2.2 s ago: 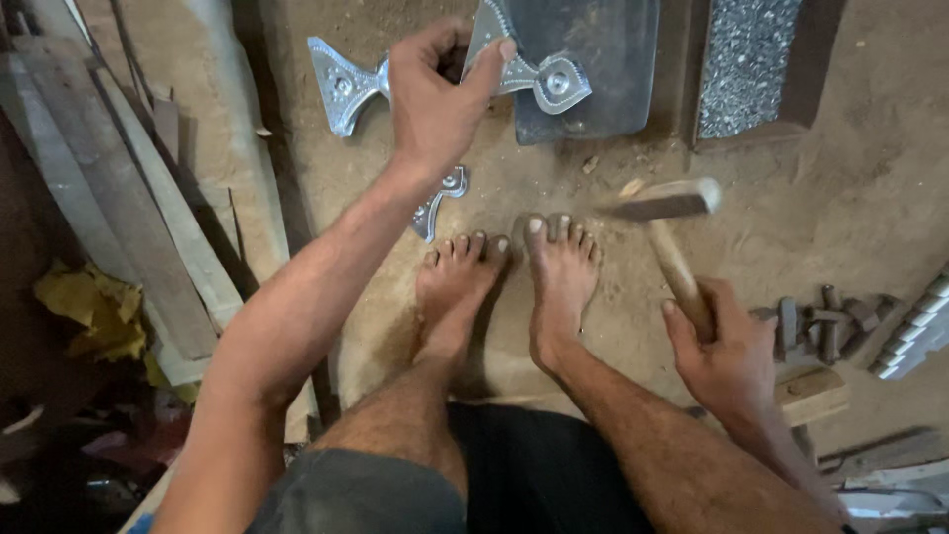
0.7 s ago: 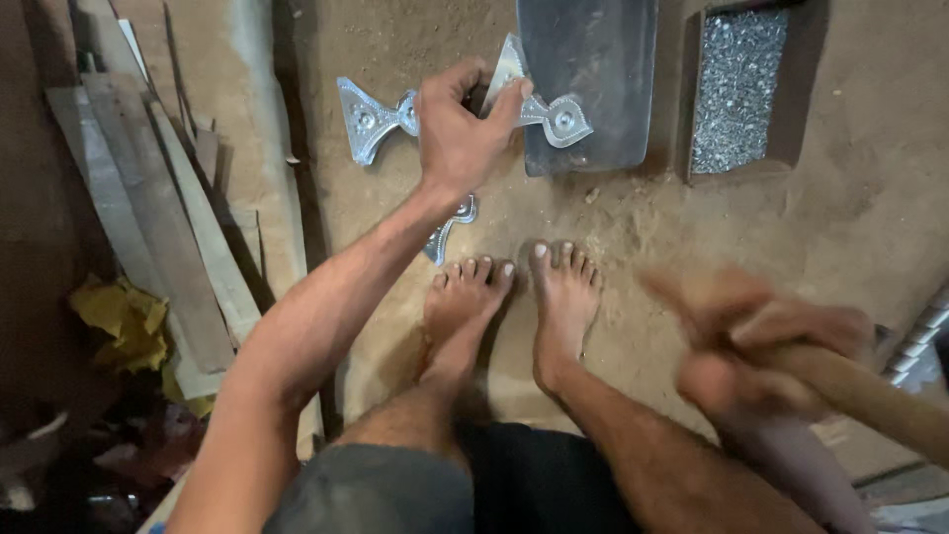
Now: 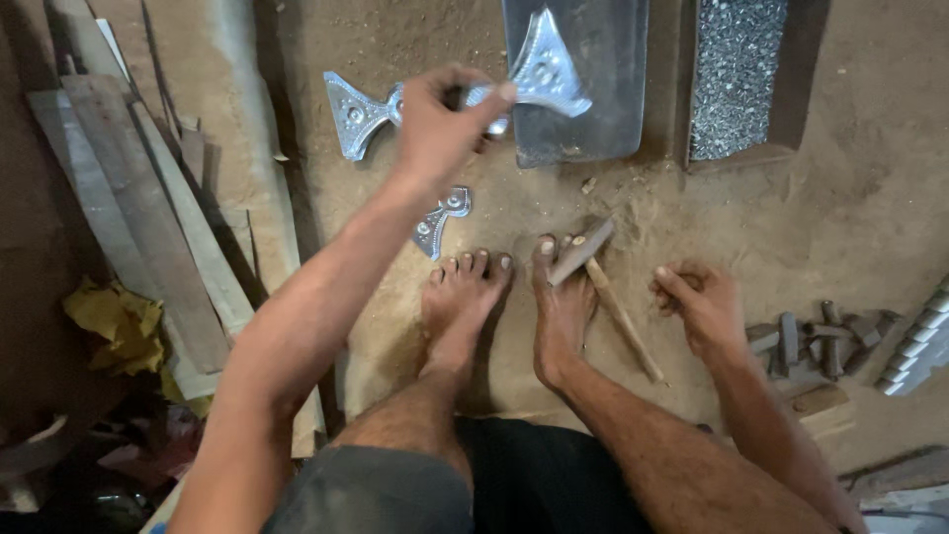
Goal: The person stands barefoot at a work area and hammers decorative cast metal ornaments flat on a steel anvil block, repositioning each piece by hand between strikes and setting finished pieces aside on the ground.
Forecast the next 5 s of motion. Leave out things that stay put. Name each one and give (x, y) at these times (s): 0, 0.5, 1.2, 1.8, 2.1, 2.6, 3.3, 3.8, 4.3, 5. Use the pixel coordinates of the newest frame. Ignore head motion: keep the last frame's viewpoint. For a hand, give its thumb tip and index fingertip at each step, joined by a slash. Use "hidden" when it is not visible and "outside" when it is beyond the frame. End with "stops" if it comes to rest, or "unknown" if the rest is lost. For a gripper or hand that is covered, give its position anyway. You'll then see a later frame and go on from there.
wooden-handled hammer: (605, 289) (605, 289) (600, 271) (703, 212) (719, 205) (653, 141) (666, 137) (665, 268) stops
embossed silver metal ornament: (526, 82) (533, 67) (505, 75) (550, 79) (561, 72) (581, 68) (603, 66) (506, 198) (438, 205) (438, 205)
embossed silver metal ornament: (365, 114) (365, 114) (365, 114) (365, 114) (365, 114) (365, 114) (365, 114) (365, 114) (431, 99) (434, 109)
left hand: (513, 87)/(493, 86) (517, 33)/(512, 52) (500, 52)/(506, 59) (529, 61)/(520, 70) (541, 59)/(534, 70) (552, 57)/(544, 69) (569, 50)/(560, 62) (489, 210)/(490, 186) (446, 124)/(456, 62) (426, 118)/(414, 70)
right hand: (659, 270)/(657, 271) (631, 211)/(629, 190) (606, 277)/(629, 249) (682, 249)/(690, 245) (691, 230)/(697, 236) (668, 229)/(690, 237) (657, 206)/(685, 216) (708, 245)/(702, 238) (666, 247)/(667, 236) (572, 203)/(582, 147)

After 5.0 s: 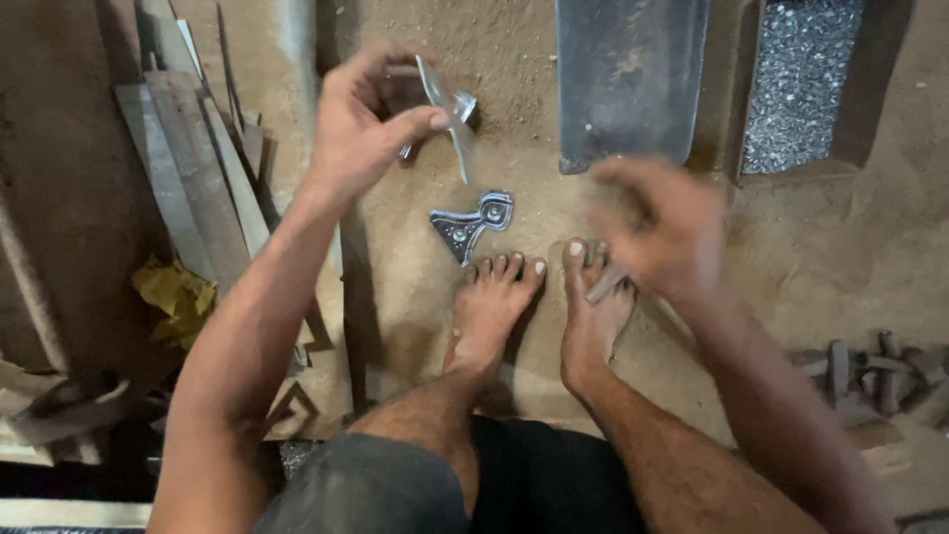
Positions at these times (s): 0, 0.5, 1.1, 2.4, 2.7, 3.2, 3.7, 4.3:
wooden-handled hammer: (630, 279) (630, 279) (630, 279) (686, 276) (715, 230) (718, 208) (680, 138) (770, 164)
embossed silver metal ornament: (443, 113) (532, 228) (518, 220) (527, 40) (542, 78) (547, 56) (564, 30) (576, 20)
left hand: (441, 120)/(433, 73) (526, 202)/(536, 184) (535, 237)/(547, 189) (534, 26)/(529, 33) (547, 65)/(541, 84) (556, 58)/(531, 90) (565, 44)/(536, 80) (573, 32)/(547, 64)
right hand: (581, 211)/(593, 155) (529, 290)/(558, 181) (524, 282)/(555, 172) (685, 324)/(706, 304) (712, 281)/(717, 283) (699, 236)/(708, 220) (695, 224)/(712, 234) (686, 191)/(714, 193)

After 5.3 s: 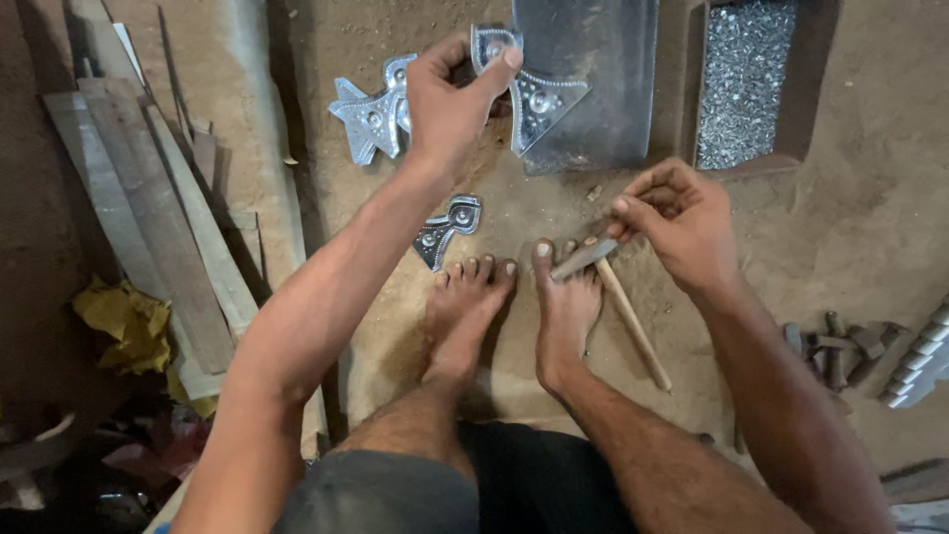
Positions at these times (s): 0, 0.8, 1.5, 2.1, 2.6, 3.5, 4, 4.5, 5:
wooden-handled hammer: (615, 292) (615, 292) (657, 229) (654, 191) (783, 303) (614, 286) (614, 286) (612, 282) (680, 217)
embossed silver metal ornament: (528, 92) (527, 103) (532, 113) (529, 115) (532, 114) (447, 229) stops
embossed silver metal ornament: (383, 108) (383, 108) (383, 108) (383, 108) (383, 108) (387, 95) (448, 71) (527, 39) (534, 105)
left hand: (519, 45)/(515, 48) (510, 57)/(511, 59) (517, 81)/(504, 94) (523, 83)/(512, 102) (526, 79)/(516, 95) (395, 122)/(370, 74) unknown
right hand: (622, 203)/(631, 194) (630, 185)/(635, 173) (658, 290)/(672, 299) (657, 258)/(671, 264) (626, 242)/(654, 250) (640, 237)/(644, 218) (588, 156)/(601, 125) (616, 315)/(630, 307) (677, 280)/(683, 283)

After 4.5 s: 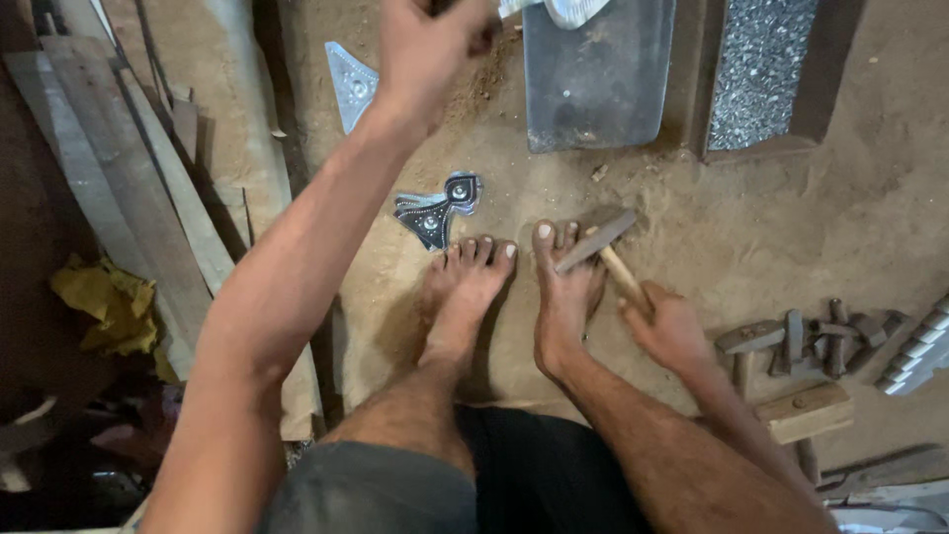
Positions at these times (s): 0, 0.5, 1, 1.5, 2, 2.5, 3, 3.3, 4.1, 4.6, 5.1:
wooden-handled hammer: (615, 267) (691, 203) (708, 190) (686, 188) (696, 205) (832, 249) (622, 255) (620, 266) (616, 259) (654, 229) (719, 228)
embossed silver metal ornament: (541, 6) (545, 80) (537, 79) (534, 84) (537, 85) (551, 77) (591, 38) (587, 42) (565, 78) (555, 89) (549, 88)
left hand: outside (521, 67)/(508, 90) (512, 68)/(513, 78) (521, 71)/(504, 98) (524, 70)/(500, 99) (534, 61)/(507, 93) (564, 24)/outside (562, 77)/(541, 73) (531, 26)/(532, 28) (529, 46)/(523, 48) (538, 49)/(526, 66)
right hand: (618, 301)/(632, 292) (685, 267)/(690, 270) (696, 259)/(699, 265) (682, 257)/(696, 253) (665, 234)/(679, 231) (677, 274)/(675, 269) (650, 282)/(653, 276) (675, 250)/(674, 250) (631, 269)/(649, 253) (669, 306)/(683, 304) (680, 255)/(688, 260)

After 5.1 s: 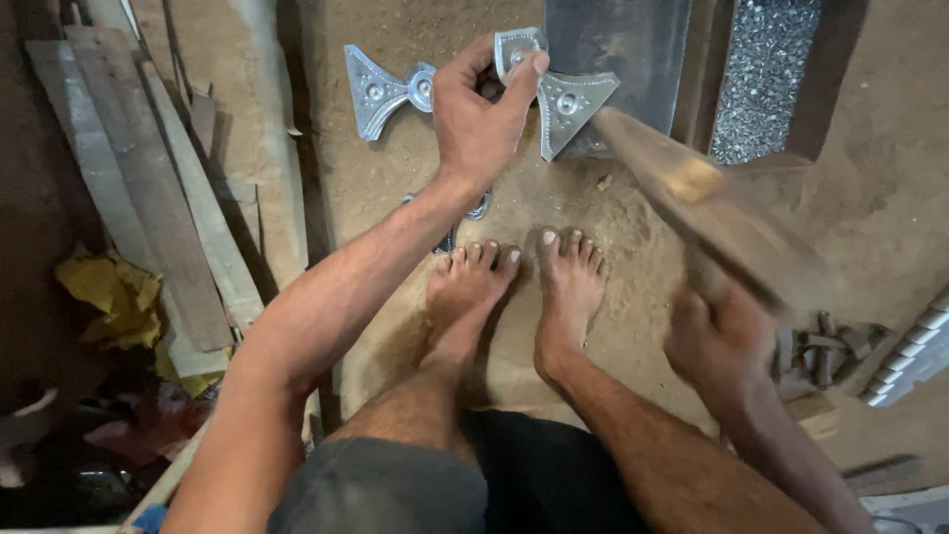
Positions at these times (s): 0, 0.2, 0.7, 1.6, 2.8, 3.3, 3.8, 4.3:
wooden-handled hammer: (709, 237) (666, 181) (789, 266) (611, 277) stops
embossed silver metal ornament: (552, 92) (553, 92) (553, 93) (432, 193) stops
embossed silver metal ornament: (387, 92) (387, 92) (387, 92) (396, 75) (371, 45) (417, 96) (518, 221) (523, 227)
left hand: (538, 58)/(527, 74) (540, 55)/(526, 74) (544, 47)/(535, 55) (420, 101)/(430, 39) (383, 76)/(370, 5) (416, 101)/(407, 55) (492, 180)/(510, 170) (518, 232)/(532, 190)
right hand: (671, 261)/(679, 268) (672, 260)/(692, 259) (646, 261)/(641, 220) (649, 251)/(645, 256) (591, 143)/(608, 115) (539, 256)/(546, 195) (500, 288)/(528, 174) (500, 293)/(531, 171)

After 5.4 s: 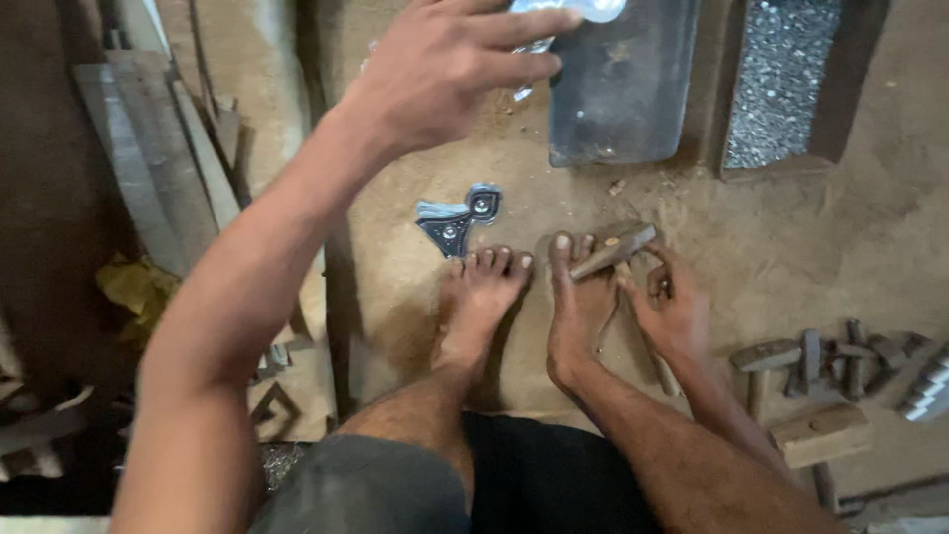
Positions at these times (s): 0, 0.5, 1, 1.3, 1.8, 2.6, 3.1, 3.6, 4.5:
wooden-handled hammer: (624, 282) (630, 279) (640, 279) (705, 229) (664, 178) (697, 204) (714, 254) (637, 164) (631, 283)
embossed silver metal ornament: (564, 9) (657, 19) (565, 25) (552, 83) (553, 95) (558, 94) (561, 94) (561, 81) (553, 83)
left hand: (488, 79)/(541, 64) outside outside (532, 65)/(527, 83) (539, 77)/(507, 108) (543, 76)/(512, 105) (547, 77)/(525, 101) (553, 56)/(507, 81) (558, 35)/(549, 33)
right hand: (625, 282)/(649, 246) (627, 307)/(643, 294) (645, 317)/(661, 313) (696, 305)/(701, 302) (677, 269)/(698, 234) (692, 267)/(728, 251) (700, 283)/(722, 274) (650, 240)/(674, 250) (689, 236)/(687, 234)

